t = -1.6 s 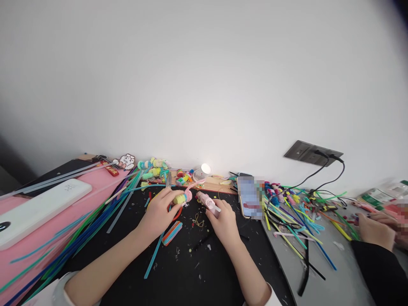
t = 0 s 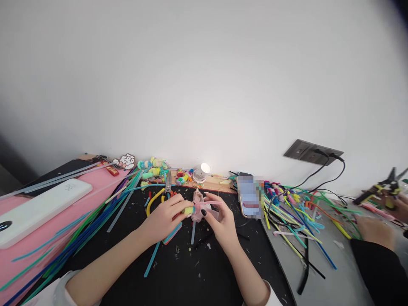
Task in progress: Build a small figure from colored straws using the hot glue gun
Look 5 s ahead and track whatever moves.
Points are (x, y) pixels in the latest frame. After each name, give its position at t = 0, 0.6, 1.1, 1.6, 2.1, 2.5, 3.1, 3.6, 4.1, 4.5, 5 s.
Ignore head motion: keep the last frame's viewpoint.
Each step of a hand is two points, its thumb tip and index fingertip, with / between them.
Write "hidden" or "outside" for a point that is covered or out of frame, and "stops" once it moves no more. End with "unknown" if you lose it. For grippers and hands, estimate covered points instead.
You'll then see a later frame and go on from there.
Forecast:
pink and yellow pipe-cleaner figure: (193, 210) (191, 208) (190, 202) stops
left hand: (186, 210)/(195, 209) (185, 207)/(192, 206) (185, 206)/(189, 201) (188, 207)/(182, 205) (192, 205)/(185, 208) (192, 206)/(189, 207) (193, 208)/(188, 208) (193, 208)/(188, 208) stops
right hand: (205, 211)/(204, 198) (206, 211)/(200, 212) (202, 215)/(197, 221) (200, 216)/(197, 225) (200, 216)/(197, 225) (201, 216)/(198, 224) (200, 217)/(196, 224) stops

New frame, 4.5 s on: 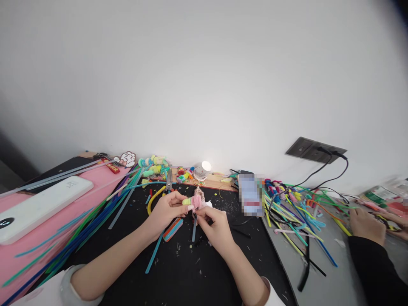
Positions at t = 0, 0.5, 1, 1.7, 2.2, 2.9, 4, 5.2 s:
left hand: (194, 208)/(186, 203) (193, 206)/(186, 203) (193, 205)/(186, 202) (190, 201)/(182, 200) (189, 199)/(182, 199) stops
right hand: (199, 214)/(195, 219) (198, 215)/(195, 220) (199, 215)/(196, 219) (199, 215)/(203, 226) (200, 215)/(199, 221) stops

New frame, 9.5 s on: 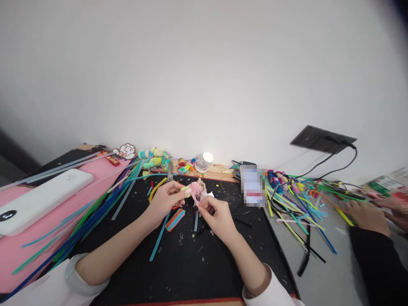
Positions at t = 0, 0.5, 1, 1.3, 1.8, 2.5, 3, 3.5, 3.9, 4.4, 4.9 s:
pink and yellow pipe-cleaner figure: (191, 190) (191, 190) (189, 189) (190, 191) (193, 194) (185, 184) (182, 180) stops
left hand: (191, 190)/(184, 193) (192, 190)/(184, 192) (190, 193)/(181, 193) (190, 195)/(183, 195) (190, 199)/(186, 201) (185, 184)/(177, 189) (180, 181)/(175, 186) stops
right hand: (200, 208)/(200, 212) (198, 211)/(196, 212) (198, 209)/(198, 213) (201, 208)/(199, 214) (204, 206)/(205, 217) (210, 207)/(209, 191) (209, 200)/(208, 191) (204, 204)/(201, 198) stops

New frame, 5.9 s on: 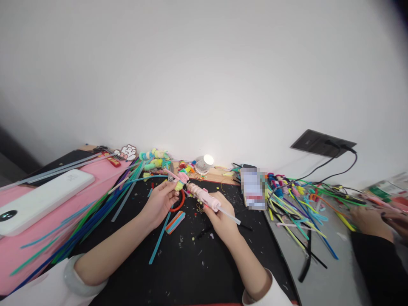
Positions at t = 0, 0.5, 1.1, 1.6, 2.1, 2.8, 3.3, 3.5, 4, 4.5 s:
pink and yellow pipe-cleaner figure: (181, 182) (185, 185) (194, 198) (195, 200) (197, 203) (196, 202) (196, 201) stops
left hand: (179, 182)/(173, 188) (186, 185)/(179, 191) (195, 203)/(188, 203) (194, 201)/(196, 201) (194, 207)/(197, 203) (195, 204)/(194, 202) (195, 202)/(191, 201) (194, 201)/(191, 201) (192, 197)/(189, 199) (192, 197)/(189, 199)
right hand: (207, 205)/(204, 201) (213, 210)/(210, 195) (206, 206)/(199, 210) (208, 205)/(204, 208) (210, 203)/(208, 204) (211, 203)/(209, 209) (209, 205)/(204, 210) (208, 206)/(202, 210) (204, 208)/(198, 209) (203, 207)/(197, 210)

